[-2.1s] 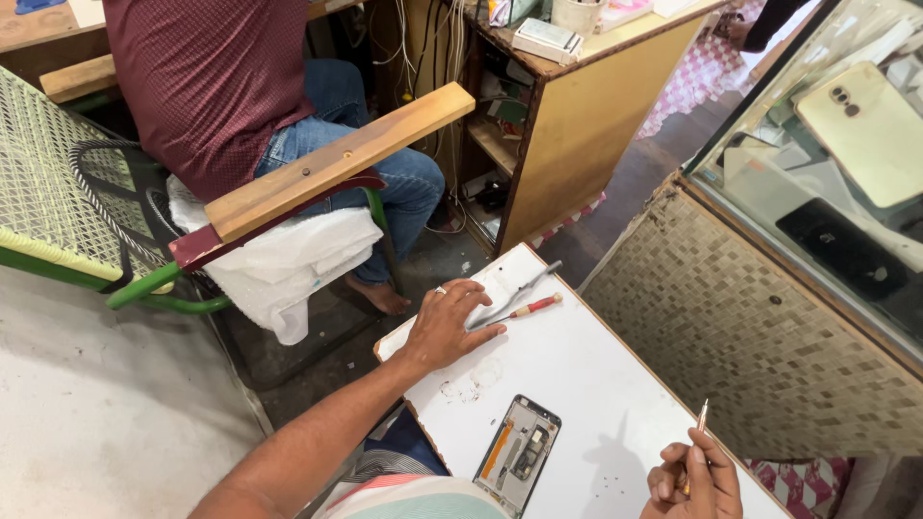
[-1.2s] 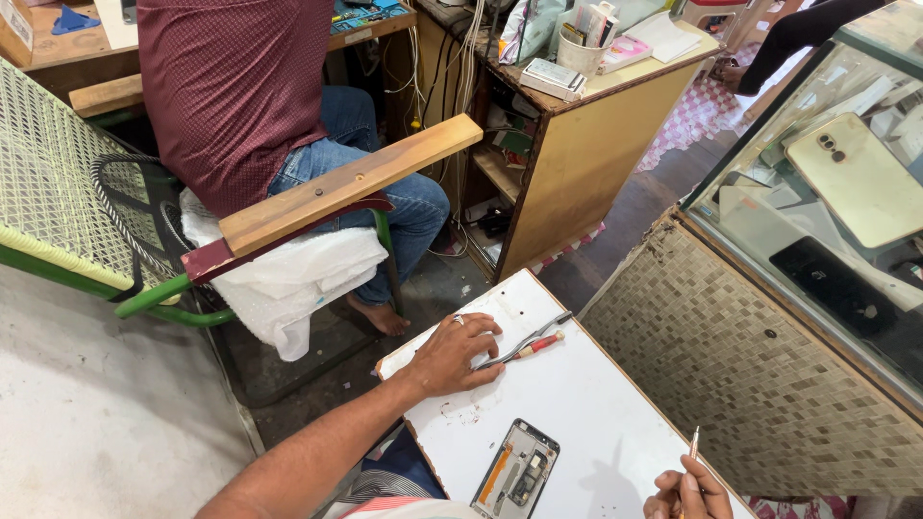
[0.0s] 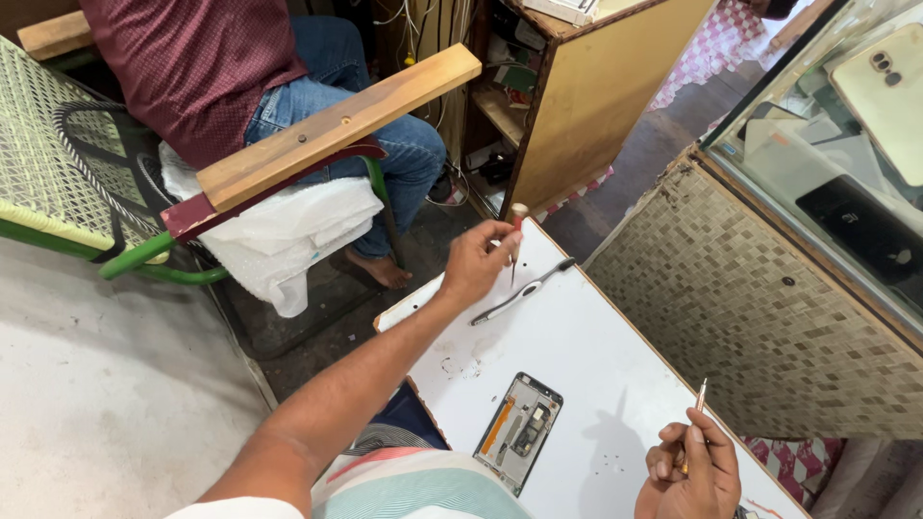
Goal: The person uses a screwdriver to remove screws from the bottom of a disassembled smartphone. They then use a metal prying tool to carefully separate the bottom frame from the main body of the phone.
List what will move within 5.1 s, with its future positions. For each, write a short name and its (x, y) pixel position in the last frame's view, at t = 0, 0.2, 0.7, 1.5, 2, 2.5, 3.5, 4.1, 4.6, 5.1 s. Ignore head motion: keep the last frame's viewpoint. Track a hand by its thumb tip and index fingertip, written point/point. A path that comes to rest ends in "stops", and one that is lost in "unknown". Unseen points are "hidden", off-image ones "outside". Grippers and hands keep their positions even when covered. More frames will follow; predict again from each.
red-handled screwdriver: (516, 234) (510, 232) (518, 236) (526, 251) stops
left hand: (521, 235)/(518, 235) (511, 230)/(510, 229) (519, 242)/(516, 235) (546, 276)/(509, 225) (541, 254)/(505, 224) (543, 250)/(514, 217) (550, 237)/(525, 220) (485, 197)/(501, 210) (461, 270)/(454, 281) (440, 314)/(430, 277)
right hand: (700, 433)/(689, 418) (699, 431)/(688, 416) (698, 432)/(687, 417) (685, 434)/(677, 415) (682, 434)/(673, 414) (703, 428)/(703, 410) (690, 417)/(683, 405) (692, 426)/(683, 412) stops

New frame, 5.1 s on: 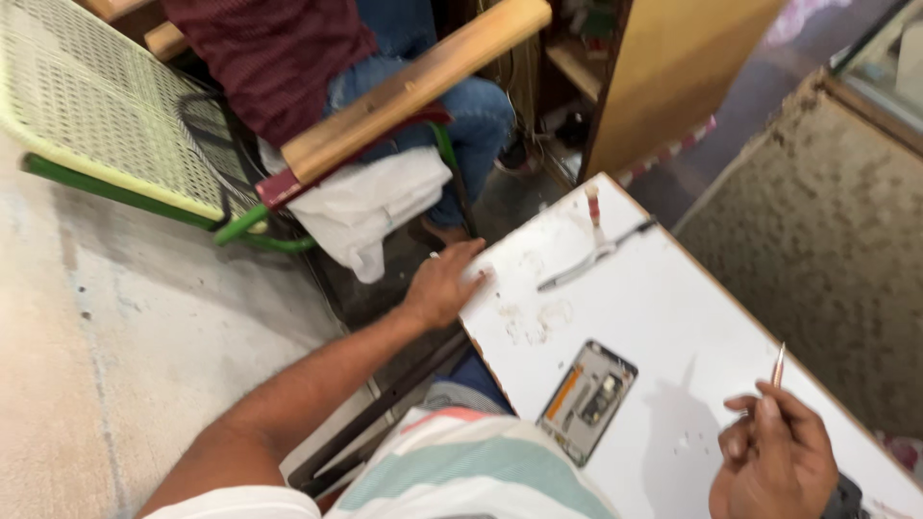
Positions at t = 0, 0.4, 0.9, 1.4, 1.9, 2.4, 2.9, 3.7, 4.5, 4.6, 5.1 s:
phone frame with orange ribbon cable: (587, 401) (587, 401) (587, 401) (587, 401) (587, 401) (585, 407) (582, 409) (612, 376) (560, 329) (564, 332) (592, 345)
slim copper-coloured metal tool: (773, 382) (759, 379) (747, 380) (736, 382) (733, 381) (724, 379) (725, 379) (681, 373) (679, 384) (649, 392) (638, 393)
small black circuit board: (603, 396) (603, 396) (603, 396) (603, 396) (603, 396) (590, 407) (591, 403) (644, 360) (631, 389) (605, 404) hidden
left hand: (490, 279)/(479, 243) (457, 414)/(505, 334) (436, 420)/(454, 343) (437, 415)/(425, 317) (538, 438)/(554, 386) (575, 457)/(591, 357) (579, 446)/(594, 380) (622, 367)/(633, 309) (569, 277)/(585, 270) (572, 276)/(591, 271) (595, 280)/(620, 280)
right hand: (777, 403)/(770, 390) (756, 398)/(746, 387) (747, 396)/(739, 385) (735, 400)/(725, 390) (725, 396)/(719, 388) (713, 390)/(710, 384) (712, 387)/(710, 380) (656, 381)/(664, 360) (651, 384)/(653, 384) (624, 396)/(632, 395) (616, 382)/(608, 373)

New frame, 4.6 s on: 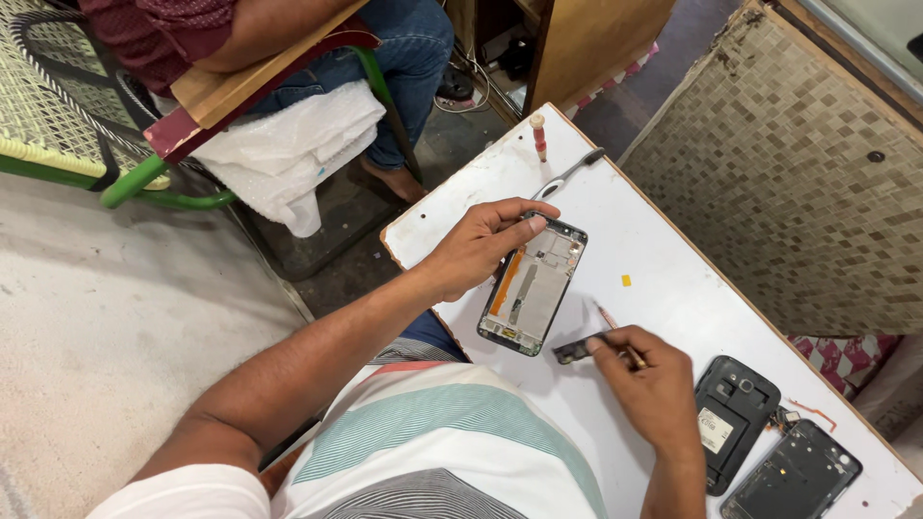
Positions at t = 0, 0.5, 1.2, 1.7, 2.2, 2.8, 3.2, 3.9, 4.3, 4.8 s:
phone frame with orange ribbon cable: (532, 284) (562, 295) (593, 286) (594, 291) (601, 305) (598, 298) (593, 303) (587, 308) (588, 300) (607, 299)
slim copper-coloured metal tool: (620, 337) (610, 341) (709, 303) (610, 312) (622, 299) (602, 310) (605, 309) (605, 306) (625, 307) (669, 298)
left hand: (540, 225)/(559, 219) (565, 228)/(590, 226) (567, 291)/(583, 280) (570, 292)/(589, 280) (575, 308)/(596, 290) (572, 301)/(589, 290) (573, 297)/(584, 296) (570, 298)/(570, 305) (566, 291)/(573, 296) (575, 315)/(591, 269)
right hand: (595, 344)/(603, 342) (589, 332)/(580, 323) (680, 327)/(680, 298) (612, 328)/(614, 305) (626, 318)/(632, 295) (609, 327)/(613, 303) (612, 327)/(617, 304) (608, 326)/(615, 302) (629, 321)/(632, 300) (636, 324)/(649, 290)

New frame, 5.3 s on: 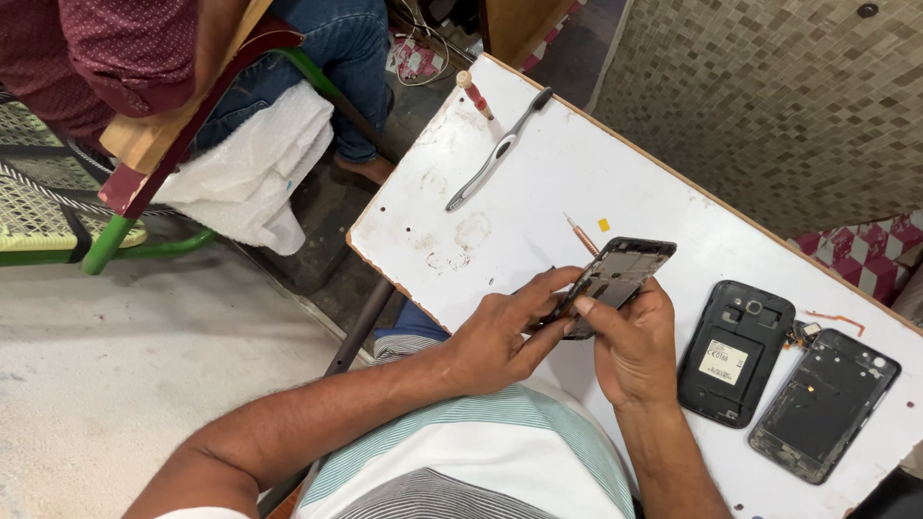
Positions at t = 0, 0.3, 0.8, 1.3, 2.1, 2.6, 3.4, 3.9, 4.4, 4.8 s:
slim copper-coloured metal tool: (586, 239) (587, 246) (582, 242) (575, 238) (575, 232) (578, 243) (614, 220) (597, 217) stops
left hand: (563, 328)/(578, 264) (562, 329)/(581, 268) (569, 323)/(578, 258) (569, 306)/(575, 278) (564, 317)/(577, 265) (571, 325)/(578, 282) (565, 318)/(578, 283) (567, 321)/(573, 286) (558, 292)/(570, 273) (557, 297)/(575, 262)
right hand: (584, 301)/(599, 275) (596, 294)/(606, 274) (595, 282)/(605, 265) (588, 281)/(593, 268) (582, 294)/(593, 266) (591, 291)/(598, 276) (600, 286)/(622, 264) (594, 280)/(611, 262) (587, 283)/(595, 258) (578, 292)/(593, 255)

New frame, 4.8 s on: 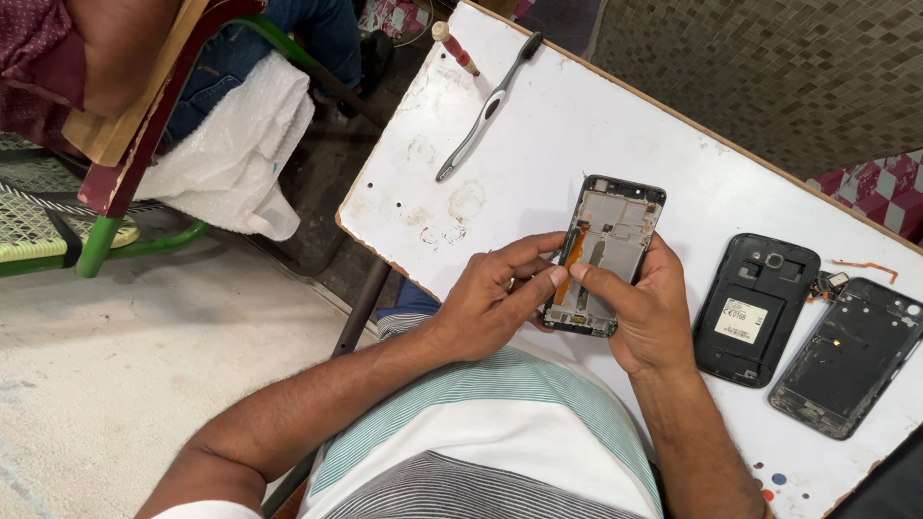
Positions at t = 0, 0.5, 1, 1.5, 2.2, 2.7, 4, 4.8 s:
phone frame with orange ribbon cable: (604, 257) (612, 261) (611, 267) (593, 265) (597, 265) (588, 262) (754, 196) (747, 196)
slim copper-coloured metal tool: (590, 181) (591, 188) (586, 188) (569, 188) (568, 202) (566, 191) hidden hidden
small black circuit board: (549, 248) (549, 248) hidden hidden hidden hidden (545, 253) (542, 221)
left hand: (557, 275)/(576, 236) (568, 292)/(583, 248) (572, 283)/(581, 246) (567, 242)/(553, 254) (570, 254)/(550, 271) (560, 247)/(549, 258) (556, 267)/(545, 231) (545, 236)/(537, 203)
right hand: (580, 268)/(595, 227) (593, 262)/(602, 242) (589, 259)/(598, 241) (572, 273)/(578, 243) (574, 266)/(582, 253) (563, 275)/(574, 243) (792, 218)/(757, 185) (787, 218)/(747, 193)

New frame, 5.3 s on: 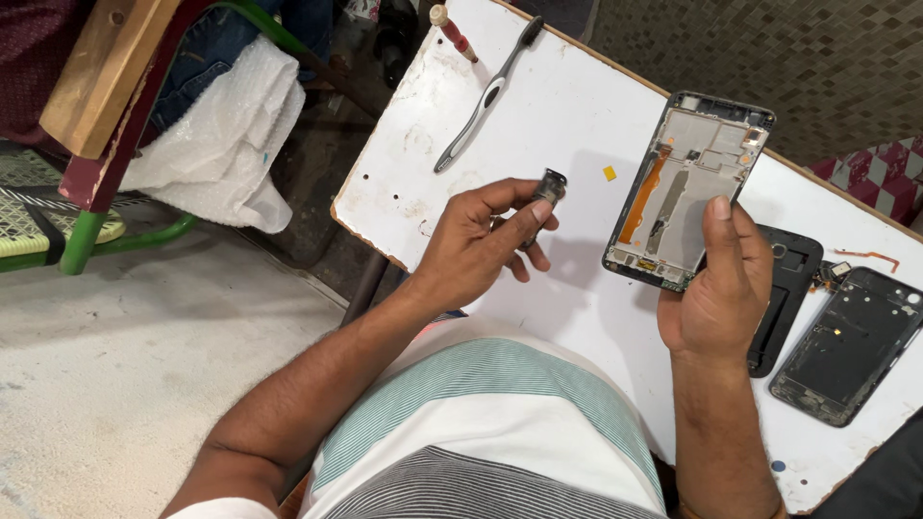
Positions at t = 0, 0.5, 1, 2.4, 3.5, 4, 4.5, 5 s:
phone frame with orange ribbon cable: (688, 192) (673, 197) (633, 212) (637, 206) (585, 248) (593, 268) stops
slim copper-coloured metal tool: hidden hidden hidden hidden (637, 164) (630, 192) stops
small black circuit board: (545, 195) (598, 215) (582, 195) (554, 228) hidden (559, 208) stops
left hand: (544, 209)/(558, 200) (591, 231)/(590, 217) (579, 208)/(571, 204) (555, 253)/(554, 243) (577, 230)/(579, 226) (579, 241)/(592, 242) (575, 264)/(585, 249) (584, 258)/(569, 260)
right hand: (726, 204)/(687, 186) (708, 210)/(670, 192) (657, 220)/(625, 216) (667, 217)/(634, 203) (624, 226)/(636, 191) (612, 233)/(630, 215) (619, 233)/(636, 212) (611, 233)/(631, 216)

